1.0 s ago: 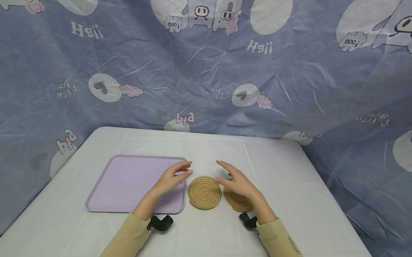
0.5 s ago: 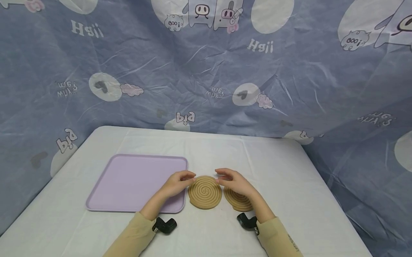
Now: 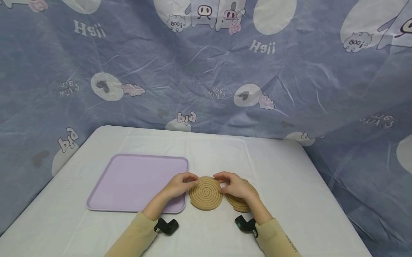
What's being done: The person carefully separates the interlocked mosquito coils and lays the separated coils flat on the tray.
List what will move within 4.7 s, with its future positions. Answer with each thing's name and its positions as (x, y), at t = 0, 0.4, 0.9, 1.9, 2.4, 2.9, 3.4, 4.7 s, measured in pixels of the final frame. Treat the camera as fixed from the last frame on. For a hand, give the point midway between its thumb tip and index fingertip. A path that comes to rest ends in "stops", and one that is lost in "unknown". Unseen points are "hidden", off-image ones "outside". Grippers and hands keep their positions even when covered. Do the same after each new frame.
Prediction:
tan spiral mosquito coil: (206, 193) (206, 194) (207, 195) (207, 177) (210, 170) (209, 171) stops
tan spiral mosquito coil: (207, 193) (207, 195) (208, 196) (208, 177) (210, 170) (209, 171) stops
left hand: (202, 181) (203, 183) (202, 183) (206, 169) (212, 168) (212, 170) (214, 172) (212, 173)
right hand: (220, 184) (220, 185) (222, 183) (220, 170) (217, 172) (216, 171) (217, 170) (215, 175)

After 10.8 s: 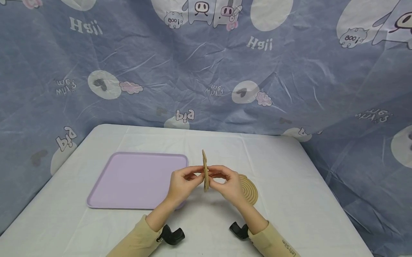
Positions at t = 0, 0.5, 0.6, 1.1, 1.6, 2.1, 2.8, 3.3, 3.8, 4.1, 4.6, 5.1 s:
tan spiral mosquito coil: (205, 171) (202, 171) (202, 172) (202, 171) (200, 171) (203, 172) (206, 174) (207, 177) (204, 176) (202, 178) (204, 188) (203, 187)
tan spiral mosquito coil: (206, 171) (208, 170) (209, 169) (209, 170) (211, 169) (210, 170) (210, 174) (210, 177) (213, 174) (214, 175) (213, 183) (214, 181)
right hand: (212, 174) (214, 174) (215, 174) (217, 174) (219, 174) (219, 174) (214, 176) (215, 171) (217, 169) (218, 170) (218, 176) (221, 173)

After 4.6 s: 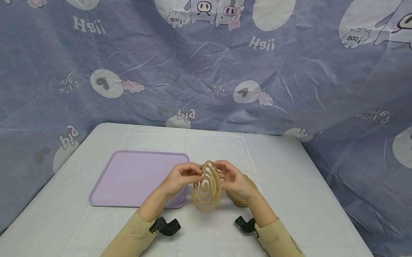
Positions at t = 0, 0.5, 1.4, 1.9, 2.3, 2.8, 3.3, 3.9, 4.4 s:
tan spiral mosquito coil: (205, 186) (204, 186) (207, 186) (210, 185) (209, 184) (206, 183) (201, 180) (196, 179) (196, 189)
left hand: (206, 178) (204, 174) (206, 174) (211, 172) (211, 174) (209, 172) (202, 169) (194, 167) (196, 178)
right hand: (219, 175) (223, 172) (225, 174) (223, 173) (222, 172) (223, 172) (226, 171) (227, 170) (226, 174)

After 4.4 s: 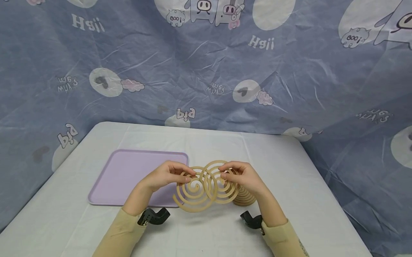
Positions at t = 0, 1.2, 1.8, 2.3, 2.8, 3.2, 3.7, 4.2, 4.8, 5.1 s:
tan spiral mosquito coil: (195, 188) (196, 170) (195, 187) (198, 182) (199, 174) (198, 171) (197, 188) (194, 173) (196, 183) (197, 172)
tan spiral mosquito coil: (220, 181) (218, 168) (221, 188) (221, 182) (221, 174) (222, 172) (222, 191) (225, 180) (224, 192) (221, 181)
left hand: (196, 177) (195, 160) (197, 175) (199, 169) (197, 162) (196, 162) (198, 178) (192, 164) (196, 177) (197, 167)
right hand: (226, 173) (231, 159) (226, 175) (227, 168) (230, 161) (230, 161) (227, 180) (231, 168) (231, 180) (230, 171)

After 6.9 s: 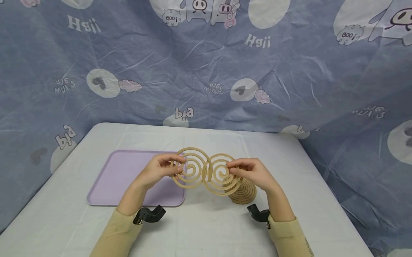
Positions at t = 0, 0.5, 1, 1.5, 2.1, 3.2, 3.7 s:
tan spiral mosquito coil: (191, 168) (188, 154) (186, 151) (185, 151) (186, 151) (168, 143) (143, 148)
tan spiral mosquito coil: (222, 174) (223, 160) (222, 156) (221, 158) (221, 157) (208, 154) (189, 155)
left hand: (188, 166) (184, 156) (181, 153) (180, 153) (180, 152) (164, 146) (138, 149)
right hand: (235, 169) (242, 158) (244, 157) (244, 159) (243, 160) (228, 157) (207, 156)

